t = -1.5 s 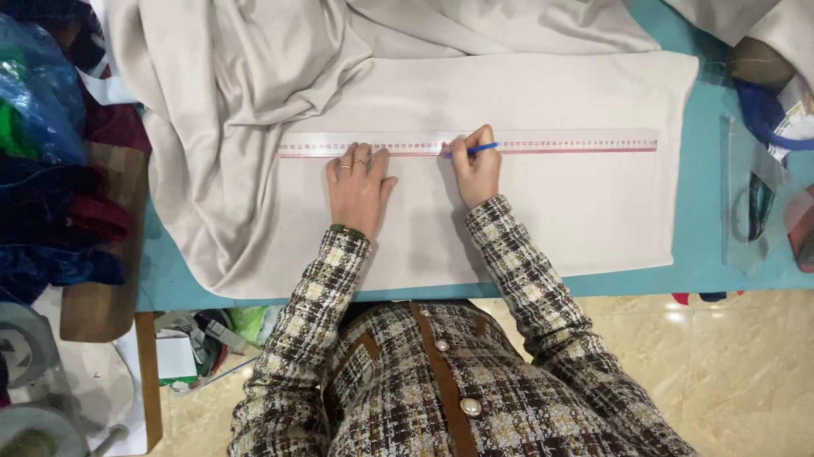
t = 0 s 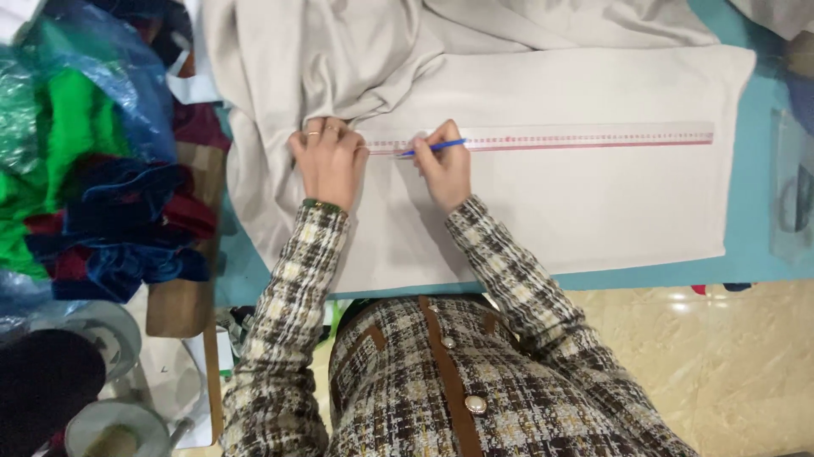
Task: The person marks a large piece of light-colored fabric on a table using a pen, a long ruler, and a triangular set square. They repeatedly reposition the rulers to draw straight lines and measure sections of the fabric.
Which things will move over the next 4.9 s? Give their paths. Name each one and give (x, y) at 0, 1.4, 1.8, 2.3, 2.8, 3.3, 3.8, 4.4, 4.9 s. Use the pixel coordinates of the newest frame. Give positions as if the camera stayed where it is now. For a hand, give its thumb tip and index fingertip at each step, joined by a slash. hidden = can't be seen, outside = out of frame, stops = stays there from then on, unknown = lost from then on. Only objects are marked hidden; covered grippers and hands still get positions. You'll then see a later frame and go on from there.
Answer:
long clear ruler with red markings: (521, 136) (551, 158) (591, 159) (501, 133) (672, 120) (630, 245) (624, 235) (625, 233) (633, 231)
blue pen: (435, 147) (428, 144) (527, 257) (581, 294) (734, 281) (669, 334) (667, 318) (668, 314) (698, 313)
left hand: (366, 151)/(360, 147) (387, 135)/(381, 124) (483, 149)/(488, 129) (481, 149)/(467, 131) (696, 202)/(684, 189) (683, 195)/(691, 157) (696, 193)/(699, 139) (688, 194)/(698, 144) (688, 193)/(698, 144)
right hand: (420, 138)/(430, 143) (410, 140)/(420, 144) (516, 240)/(507, 237) (580, 282)/(566, 271) (731, 270)/(715, 268) (654, 308)/(662, 328) (653, 298)/(659, 315) (653, 295)/(659, 311) (687, 294)/(692, 297)

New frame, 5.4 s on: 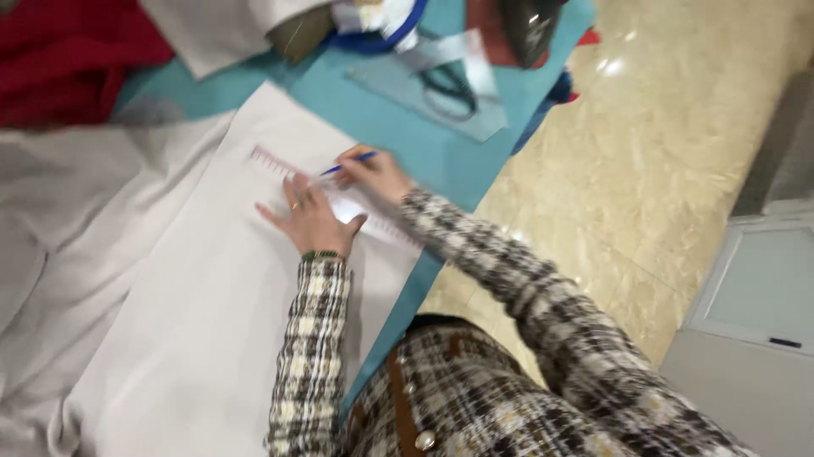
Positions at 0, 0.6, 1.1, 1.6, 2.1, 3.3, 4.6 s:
long clear ruler with red markings: (401, 232) (395, 237) (391, 229) (391, 227) (394, 230) (391, 258) (349, 330)
blue pen: (348, 163) (344, 157) (358, 149) (345, 153) (330, 162) (467, 295) (425, 359)
left hand: (360, 217)/(313, 185) (364, 220)/(317, 194) (369, 224)/(325, 193) (383, 230)/(333, 197) (388, 229)/(334, 197) (369, 264)/(312, 231) (345, 378)/(299, 338)
right hand: (342, 169)/(336, 166) (337, 155)/(331, 153) (359, 145)/(348, 148) (347, 151)/(340, 147) (329, 162)/(322, 159) (451, 296)/(451, 295) (409, 358)/(406, 359)

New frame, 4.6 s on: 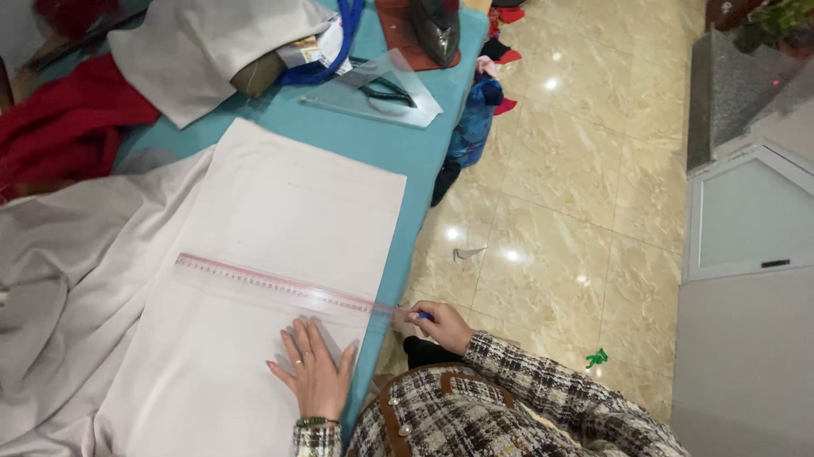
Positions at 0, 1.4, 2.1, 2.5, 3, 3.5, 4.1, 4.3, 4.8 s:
long clear ruler with red markings: (350, 306) (343, 309) (360, 335) (361, 309) (355, 308) (350, 304) (337, 298) (338, 300) (359, 305)
blue pen: (424, 316) (425, 315) (450, 334) (439, 318) (437, 310) (435, 293) (254, 250) (253, 253) (415, 289)
left hand: (353, 342)/(306, 319) (303, 311)/(257, 296) (302, 332)/(256, 321) (304, 295)/(261, 282) (303, 295)/(260, 281) (303, 294)/(260, 280) (307, 289)/(260, 278) stops
right hand: (409, 318)/(407, 322) (412, 320)/(410, 323) (430, 336)/(433, 344) (423, 318)/(422, 322) (422, 314)/(419, 312) (420, 296)/(418, 292) (251, 248)/(242, 249) (250, 252)/(242, 254) (402, 292)/(405, 293)

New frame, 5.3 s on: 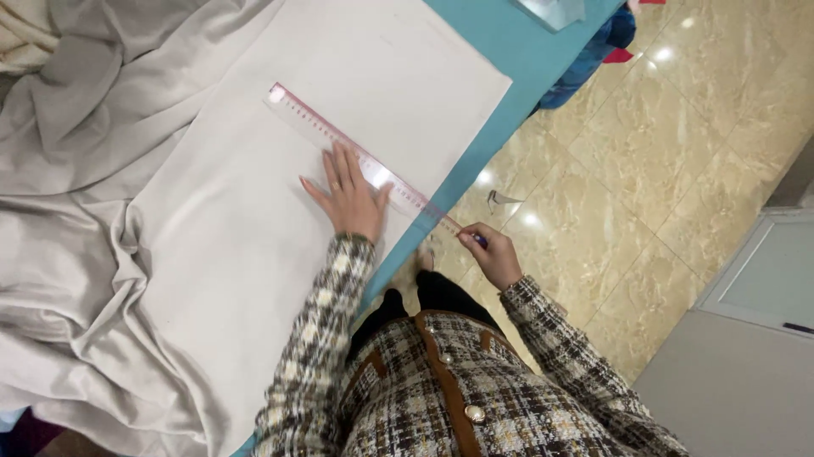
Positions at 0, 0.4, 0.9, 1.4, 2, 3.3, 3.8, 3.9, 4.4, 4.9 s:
long clear ruler with red markings: (413, 203) (535, 171) (496, 215) (396, 246) (367, 283) (348, 280) (340, 275) (341, 273) (358, 284) (454, 211)
blue pen: (478, 239) (569, 222) (545, 257) (468, 290) (436, 323) hidden (264, 203) (279, 210) (401, 237) (501, 259)
left hand: (389, 184)/(348, 147) (447, 237)/(421, 196) (475, 258)/(452, 216) (388, 307)/(355, 271) (296, 273)/(266, 246) (295, 247)/(249, 211) (301, 246)/(253, 212) (303, 245)/(253, 213) (304, 244)/(251, 211) (312, 327)/(263, 312)
right hand: (460, 237)/(460, 233) (555, 214)/(553, 210) (535, 251)/(527, 248) (454, 283)/(444, 278) (416, 317)/(411, 312) (377, 239)/(363, 236) (266, 202)/(260, 197) (279, 213)/(276, 209) (427, 298)/(424, 296) (483, 255)/(483, 238)

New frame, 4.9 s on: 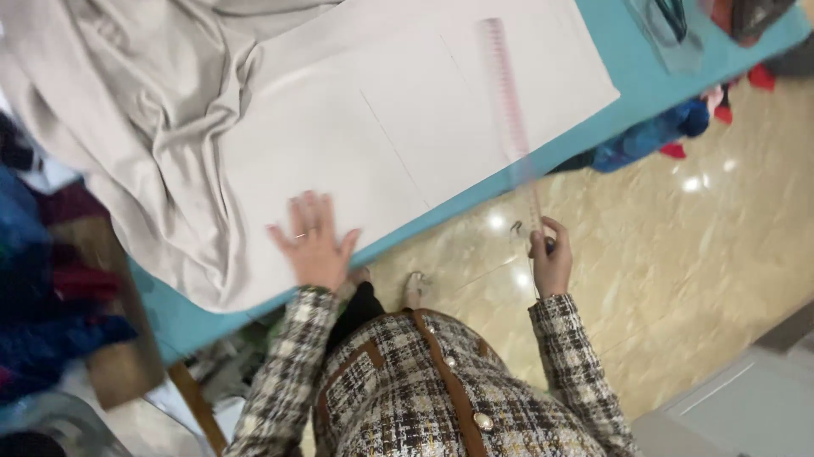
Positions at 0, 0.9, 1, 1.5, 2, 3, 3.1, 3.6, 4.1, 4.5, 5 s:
long clear ruler with red markings: (524, 184) (354, 267) (349, 267) (326, 277) (315, 286) (323, 289) (321, 291) (308, 303) (310, 302) (313, 300) (311, 293)
blue pen: (549, 244) (402, 305) (392, 304) (365, 322) (355, 335) (364, 324) (361, 326) (348, 341) stops
large light beige fabric: (324, 89) (326, 85) (326, 83) (316, 98) (305, 113) (316, 136) stops
left hand: (361, 228)/(326, 192) (248, 163)/(221, 140) (238, 158)/(217, 139) (190, 135)/(150, 133) (159, 143)/(142, 138) (252, 190)/(234, 166) (256, 188)/(234, 160) (249, 194)/(231, 168) (253, 203)/(230, 182) (258, 202)/(231, 185) (266, 204)/(232, 175)
right hand: (534, 233)/(540, 219) (387, 301)/(376, 276) (377, 301)/(369, 274) (350, 317)/(348, 285) (340, 328)/(337, 297) (344, 323)/(341, 319) (341, 327)/(338, 322) (326, 342)/(324, 337) (333, 345)/(328, 339) (336, 344)/(330, 338) (336, 339)/(330, 333)

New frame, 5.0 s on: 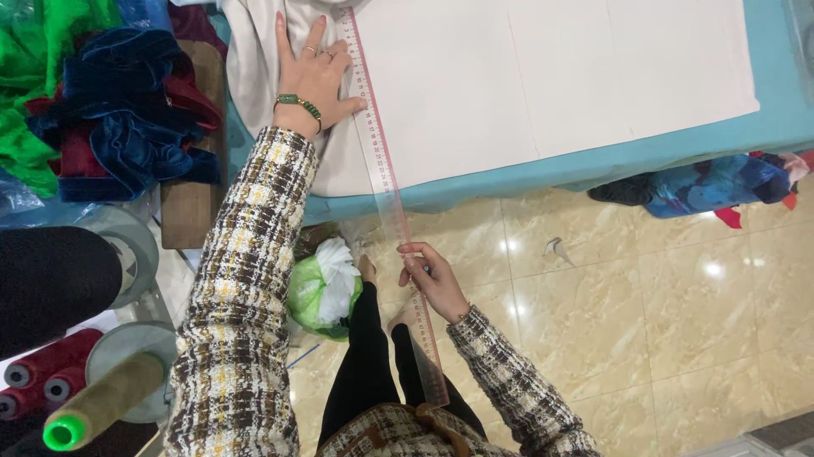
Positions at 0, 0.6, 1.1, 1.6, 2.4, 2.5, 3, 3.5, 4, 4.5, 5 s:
long clear ruler with red markings: (389, 207) (388, 205) (389, 210) (388, 205) (393, 208) (390, 208) (482, 226) (565, 240) (627, 168) (706, 159) (725, 160)
blue pen: (424, 265) (422, 262) (399, 50) (366, 11) (448, 232) hidden hidden hidden hidden hidden hidden
left hand: (370, 103)/(346, 61) (371, 108)/(347, 55) (375, 116)/(347, 42) (375, 118)/(350, 33) (375, 115)/(353, 29) (376, 114)/(353, 29) (449, 190)/(436, 147) (523, 245)/(517, 202) (601, 106)/(606, 115) (685, 72)/(691, 25) (704, 78)/(704, 24)
right hand: (407, 259)/(398, 253) (409, 257)/(403, 245) (424, 44)/(403, 47) (370, 9)/(360, 0) (436, 228)/(430, 243) (448, 241)/(441, 245) (516, 284)/(505, 277) (591, 302)/(579, 300) (640, 197)/(628, 200) (712, 166)/(698, 172) (717, 166)/(703, 172)

